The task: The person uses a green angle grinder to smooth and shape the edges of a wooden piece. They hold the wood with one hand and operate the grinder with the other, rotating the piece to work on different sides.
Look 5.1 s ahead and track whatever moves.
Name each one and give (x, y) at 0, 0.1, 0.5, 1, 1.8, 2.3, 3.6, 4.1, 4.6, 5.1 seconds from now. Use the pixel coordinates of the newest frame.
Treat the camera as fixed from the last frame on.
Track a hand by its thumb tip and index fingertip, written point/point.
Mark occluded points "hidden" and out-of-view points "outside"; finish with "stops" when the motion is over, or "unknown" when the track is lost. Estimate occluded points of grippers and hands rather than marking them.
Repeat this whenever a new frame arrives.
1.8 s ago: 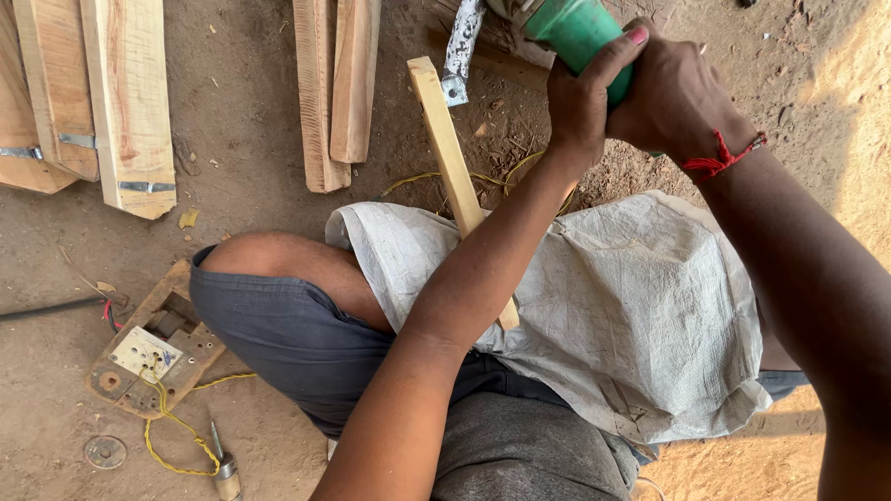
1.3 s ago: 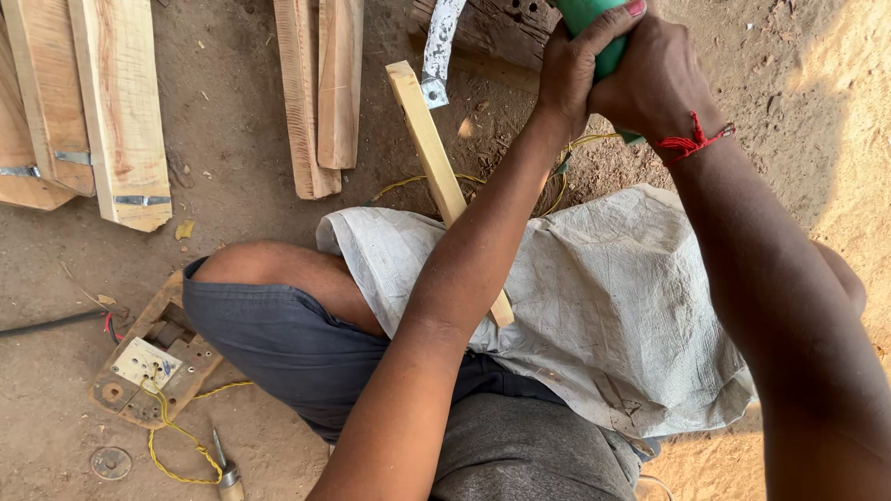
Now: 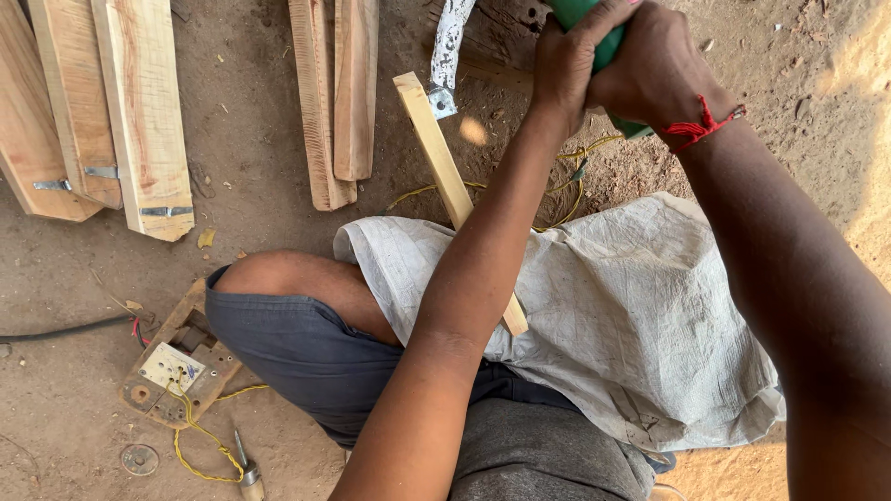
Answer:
green angle grinder: (592, 25) (603, 24) (663, 28) outside outside (631, 35) (585, 42) (571, 67) (587, 57) (575, 62)
pale wooden board with curved blade: (454, 195) (454, 195) (454, 195) (443, 193) (470, 195) (468, 188) (488, 201) (496, 212) (518, 232) (528, 253)
left hand: (622, 7)/(622, 1) (636, 9)/(636, 4) (715, 77)/(680, 30) (450, 207)/(407, 201) (494, 243)/(440, 167) (487, 197)/(476, 174) (512, 199)/(485, 168) (522, 211)/(478, 164) (548, 227)/(490, 186) (564, 246)/(498, 203)
right hand: (586, 86)/(613, 39) (598, 86)/(626, 42) (628, 119)/(670, 46) (787, 56)/outside (777, 60)/outside (627, 125)/(649, 52) (596, 140)/(610, 71) (592, 146)/(602, 78) stops

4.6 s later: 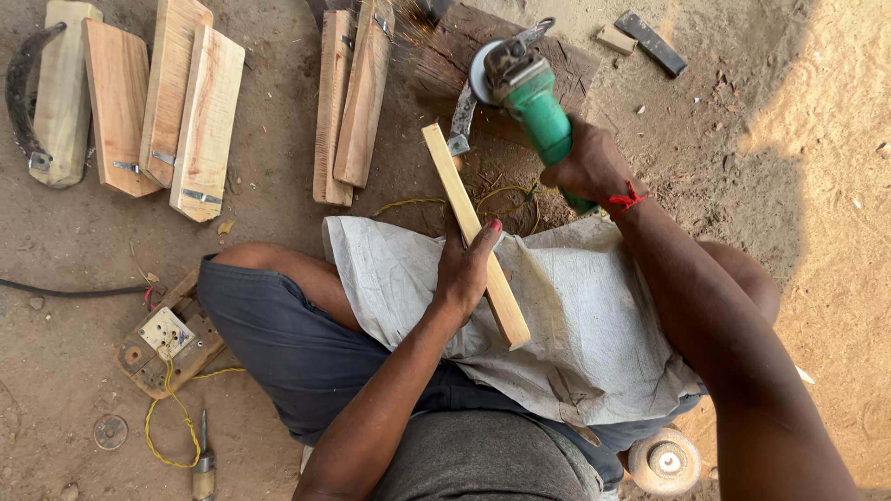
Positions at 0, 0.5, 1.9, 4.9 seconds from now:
green angle grinder: (537, 111) (530, 116) (593, 73) (546, 109)
pale wooden board with curved blade: (473, 234) (479, 249) (430, 228) hidden
left hand: (494, 225)/(458, 203) (506, 241)/(462, 216) (435, 204)/(441, 198) unknown
right hand: (546, 181)/(556, 128) (543, 178)/(554, 133) (576, 138)/(591, 101) (551, 178)/(554, 141)

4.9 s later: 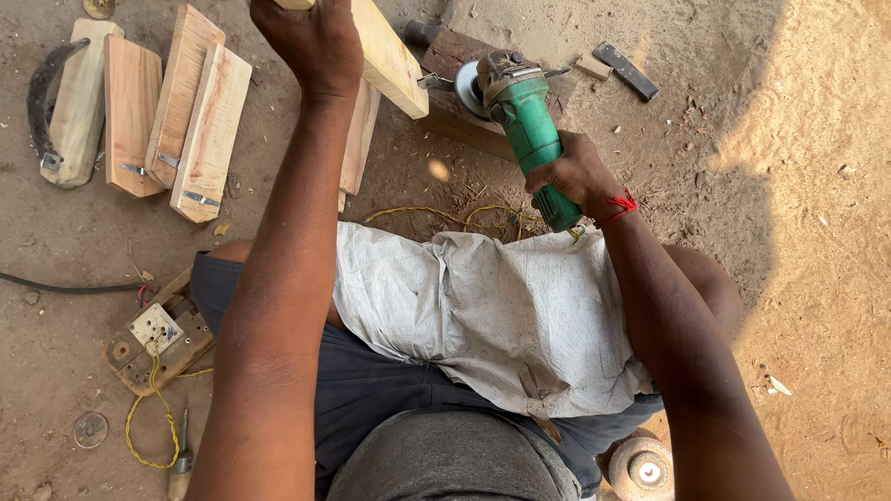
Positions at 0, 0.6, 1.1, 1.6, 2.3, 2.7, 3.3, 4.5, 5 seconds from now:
green angle grinder: (526, 125) (588, 115) (602, 103) (517, 126) (531, 124) (522, 131) (526, 125) (528, 119) (512, 132)
pale wooden board with curved blade: hidden hidden (360, 62) (360, 64) (363, 144) (366, 155) stops
right hand: (531, 188)/(534, 156) (582, 172)/(605, 146) (585, 157)/(598, 134) (529, 193)/(532, 149) (533, 187)/(547, 158) (529, 189)/(544, 153) (523, 174)/(540, 158) (516, 179)/(551, 149) (731, 407)/outside

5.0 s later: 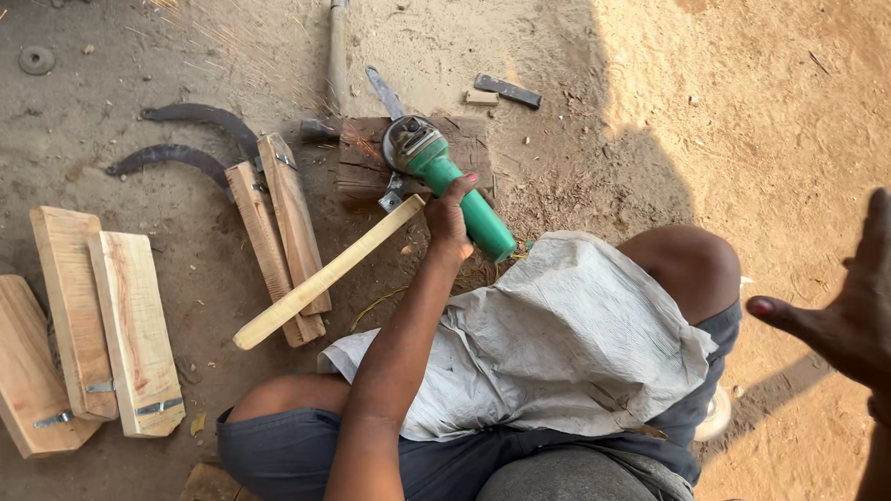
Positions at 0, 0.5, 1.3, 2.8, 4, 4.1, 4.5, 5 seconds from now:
left hand: (473, 178)/(472, 178) (475, 173)/(468, 167) (469, 196)/(465, 195) (487, 168)/(484, 175) (491, 187)/(480, 186) (495, 184)/(488, 187) (475, 183)/(459, 182) (471, 169)/(471, 178)
right hand: (741, 321)/(845, 213) (836, 294)/outside (777, 292)/(777, 302) (478, 219)/(488, 198) (487, 226)/(489, 199) (493, 225)/(499, 198) (477, 222)/(483, 196) (474, 210)/(481, 192)

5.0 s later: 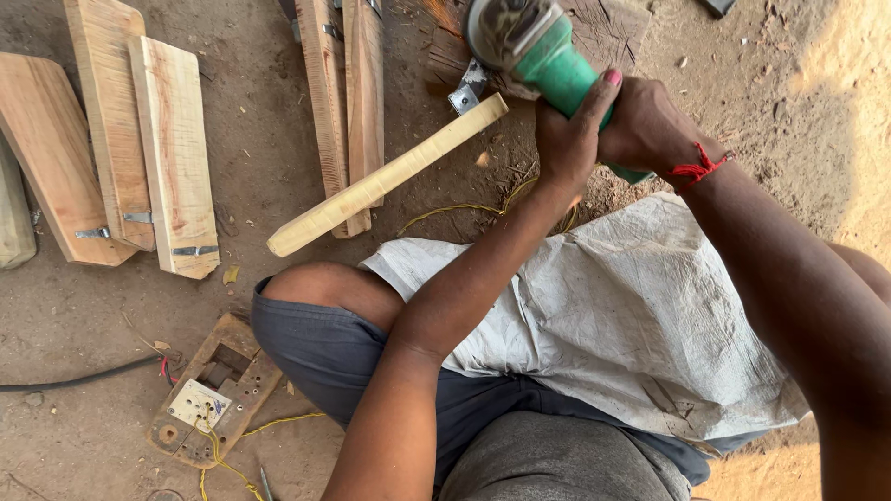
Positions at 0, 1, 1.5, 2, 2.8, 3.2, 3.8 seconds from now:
green angle grinder: (560, 72) (564, 42) (576, 57) (571, 68) (572, 80) (554, 80) (559, 42)
left hand: (612, 81)/(601, 89) (604, 58)/(607, 62) (622, 80)/(624, 87) (624, 93)/(619, 98) (624, 100)/(614, 91) (607, 80)/(605, 81) (596, 45)/(597, 43)
right hand: (586, 134)/(603, 111) (562, 109)/(587, 94) (580, 135)/(599, 121) (584, 144)/(606, 126) (599, 144)/(618, 116) (587, 137)/(606, 111) (564, 111)/(584, 83)

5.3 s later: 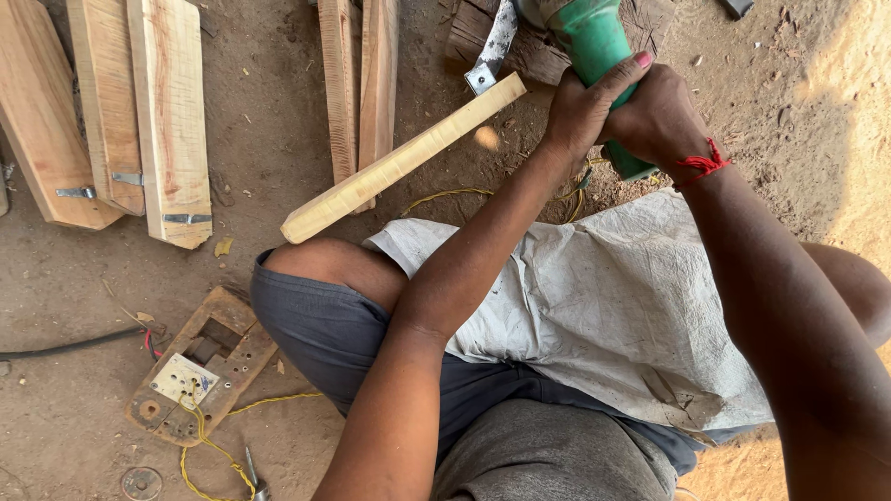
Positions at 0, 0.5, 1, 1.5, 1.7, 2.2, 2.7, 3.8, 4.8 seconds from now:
green angle grinder: (596, 47) (571, 52) (570, 60) (583, 78) (578, 82) (578, 80) (580, 45) (580, 45) (566, 33)
left hand: (639, 70)/(636, 75) (624, 67)/(618, 74) (620, 70)/(607, 72) (637, 94)/(626, 96) (640, 96)/(627, 105) (636, 89)/(616, 83) (627, 56)/(627, 52) (610, 40)/(611, 36) (608, 41)/(604, 42)
right hand: (589, 120)/(614, 98) (592, 125)/(612, 99) (597, 127)/(611, 97) (608, 137)/(625, 114) (609, 139)/(624, 115) (611, 137)/(626, 107) (590, 112)/(608, 80) (568, 94)/(591, 49) (567, 109)/(588, 83)

